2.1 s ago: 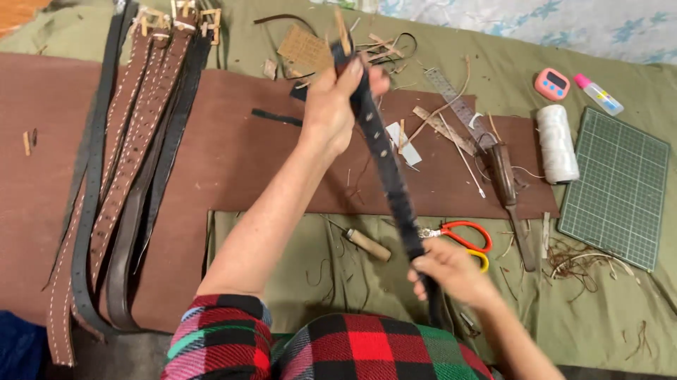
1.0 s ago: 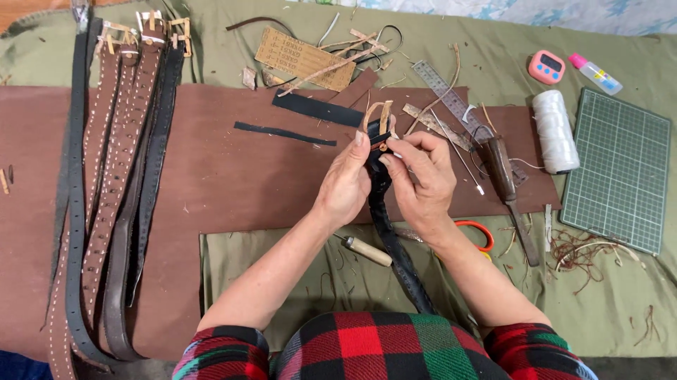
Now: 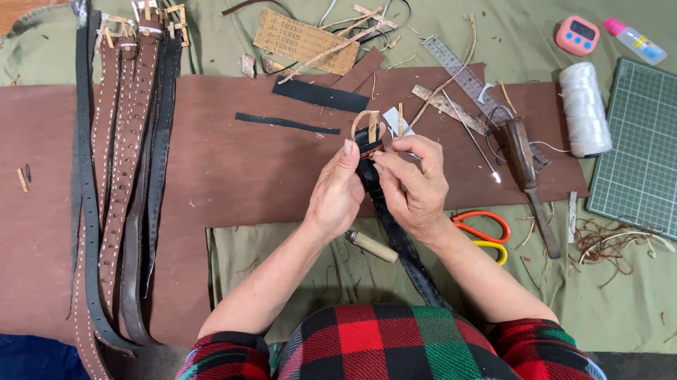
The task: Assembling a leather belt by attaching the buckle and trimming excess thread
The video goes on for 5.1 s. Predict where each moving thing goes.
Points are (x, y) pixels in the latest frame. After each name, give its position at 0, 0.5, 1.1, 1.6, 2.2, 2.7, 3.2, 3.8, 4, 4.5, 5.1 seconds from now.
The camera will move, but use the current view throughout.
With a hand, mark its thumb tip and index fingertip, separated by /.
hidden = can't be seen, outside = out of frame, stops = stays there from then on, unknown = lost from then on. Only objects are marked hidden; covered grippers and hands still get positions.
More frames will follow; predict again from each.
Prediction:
black leather belt with wooden buckle: (385, 216) (397, 238) (391, 220) (393, 223) (396, 226) (398, 229) (396, 225) (395, 224) stops
left hand: (353, 138)/(377, 126) (370, 153)/(381, 132) (383, 167)/(393, 164) (391, 168)/(400, 172) (397, 168)/(404, 174) (400, 181)/(406, 188) (393, 180)/(400, 182) (388, 169)/(397, 177) (393, 174)/(398, 176) (383, 166)/(393, 170) (382, 168)/(391, 173)
right hand: (380, 162)/(378, 152) (382, 168)/(378, 158) (391, 149)/(394, 134) (392, 151)/(395, 148) (399, 148)/(401, 145) (411, 140)/(411, 135) (407, 141)/(393, 149) (415, 133)/(390, 145) (401, 132)/(382, 139) (407, 129)/(394, 121) (403, 130)/(393, 127)

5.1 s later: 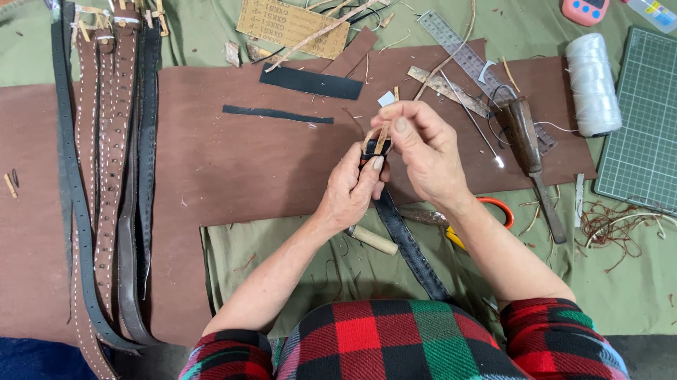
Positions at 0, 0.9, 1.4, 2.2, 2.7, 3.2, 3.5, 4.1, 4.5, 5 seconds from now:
left hand: (376, 158)/(385, 163) (373, 157)/(384, 156) (374, 159)/(380, 132) (370, 154)/(371, 121) (371, 155)/(372, 122) (373, 165)/(387, 144) (374, 168)/(387, 159) (377, 170)/(385, 178) (376, 172)/(384, 177) (373, 167)/(385, 160)
right hand: (396, 117)/(386, 114) (407, 122)/(398, 117) (388, 116)/(384, 116) (375, 128)/(374, 123) (383, 127)/(384, 123) (385, 124)/(352, 113) (383, 133)/(349, 127) (375, 140)/(349, 136) (373, 141)/(351, 140) (374, 135)/(351, 136)

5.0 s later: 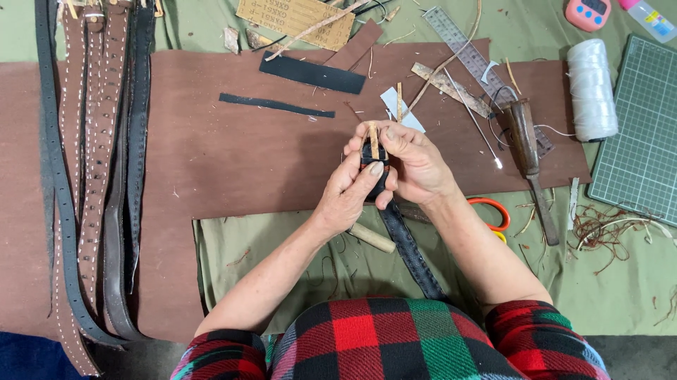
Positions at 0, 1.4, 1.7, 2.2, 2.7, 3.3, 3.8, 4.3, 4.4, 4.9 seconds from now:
black leather belt with wooden buckle: (392, 217) (392, 217) (394, 219) (391, 213) (388, 210) (388, 211) (387, 210) (387, 209) stops
left hand: (379, 162)/(392, 156) (377, 162)/(389, 152) (384, 164)/(396, 154) (364, 146)/(378, 133) (351, 139)/(358, 112) (349, 126)/(353, 106) (351, 124)/(353, 120) (345, 126)/(345, 118) (348, 132)/(350, 107) (379, 135)/(376, 112)
right hand: (382, 130)/(357, 130) (397, 125)/(360, 125) (389, 133)/(367, 134) (403, 132)/(378, 125) (384, 156)/(384, 137) (373, 157)/(373, 166) (372, 156)/(372, 165) (371, 153)/(372, 163) (374, 146)/(371, 152) (380, 118)/(380, 123)

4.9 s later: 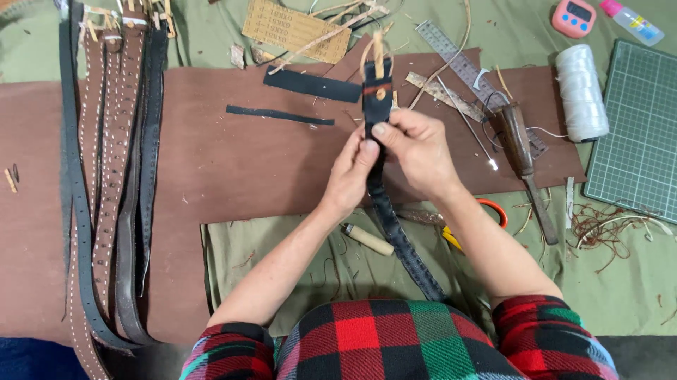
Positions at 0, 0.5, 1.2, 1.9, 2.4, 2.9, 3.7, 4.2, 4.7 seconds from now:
black leather belt with wooden buckle: (381, 201) (396, 132) (354, 186) (355, 173) (374, 111) (307, 144) (344, 126) (345, 136) (341, 136)
small white rectangular strip: (396, 115) (396, 115) (396, 115) (396, 115) (396, 115) (396, 115) (386, 111) (449, 127) (444, 132)
left hand: (375, 138)/(372, 118) (392, 170)/(400, 168) (303, 262)/(301, 265) (281, 266)/(283, 256) (245, 235)/(236, 216) (336, 182)/(336, 170) (378, 107)/(368, 106) (393, 129)/(376, 115) (387, 153)/(384, 137)
right hand: (374, 121)/(374, 126) (424, 1)/(426, 11) (402, 113)/(408, 119) (374, 146)/(386, 121) (440, 175)/(420, 153) (497, 225)/(479, 200) (399, 138)/(400, 125) (475, 155)/(471, 143) (425, 133)/(425, 123)

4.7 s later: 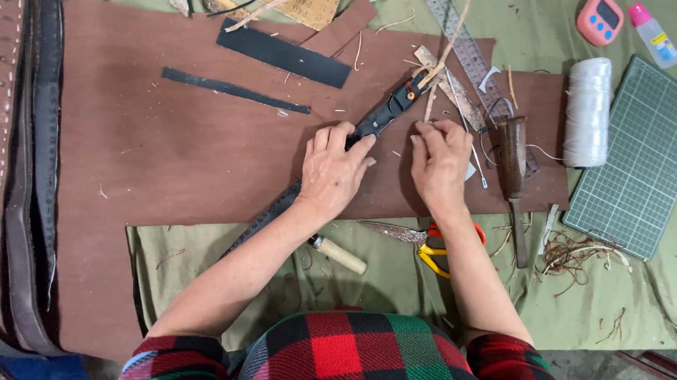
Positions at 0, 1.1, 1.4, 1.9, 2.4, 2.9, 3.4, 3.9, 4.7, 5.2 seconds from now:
black leather belt with wooden buckle: (323, 169) (291, 193) (305, 197) (333, 183) (328, 188) (336, 196) (316, 192) (349, 164) (345, 186) (345, 175)
awl with light wooden handle: (338, 253) (338, 253) (338, 253) (338, 253) (338, 253) (338, 253) (358, 255) (453, 248) (447, 237) (442, 238)
scissors with orange and yellow handles: (423, 240) (420, 240) (422, 240) (415, 238) (411, 237) (438, 245) stops
left hand: (370, 159)/(370, 140) (311, 195)/(301, 176) (315, 191)/(304, 166) (344, 175)/(335, 143) (344, 172)/(336, 149) (348, 172)/(336, 149) (347, 172)/(340, 146) (371, 153)/(372, 130) (357, 138)/(360, 129) (358, 153)/(350, 133)
right hand: (417, 138)/(419, 127) (450, 246)/(462, 217) (453, 266)/(468, 226) (454, 264)/(474, 222) (460, 261)/(470, 224) (505, 206)/(512, 200) (362, 270)/(355, 245) (450, 256)/(465, 235) (447, 245)/(462, 228) (422, 239)/(436, 221)

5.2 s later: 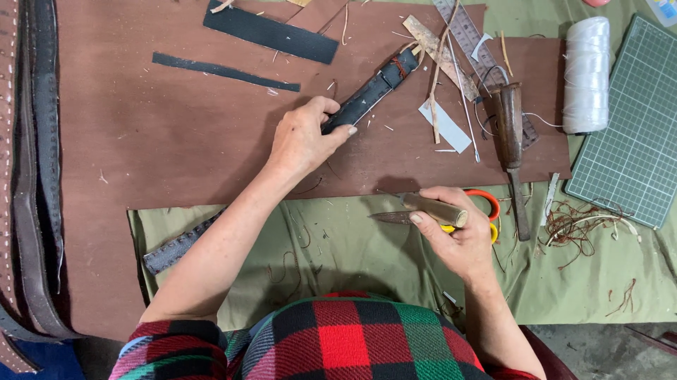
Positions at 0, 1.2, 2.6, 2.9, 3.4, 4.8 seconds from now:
black leather belt with wooden buckle: (317, 137) (322, 153) (320, 151) (322, 146) (321, 144) (308, 148)
awl with light wooden handle: (432, 208) (445, 187) (433, 154) (439, 160) (424, 143) (413, 127)
left hand: (345, 129)/(337, 110) (342, 149)/(350, 137) (351, 144)/(353, 130) (348, 134)/(352, 123) (334, 116)/(342, 108) (335, 121)/(333, 102)
right hand: (411, 211)/(424, 191) (427, 191)/(443, 170) (417, 155)/(435, 138) (421, 160)/(440, 144) (403, 144)/(421, 128) (395, 131)/(410, 116)

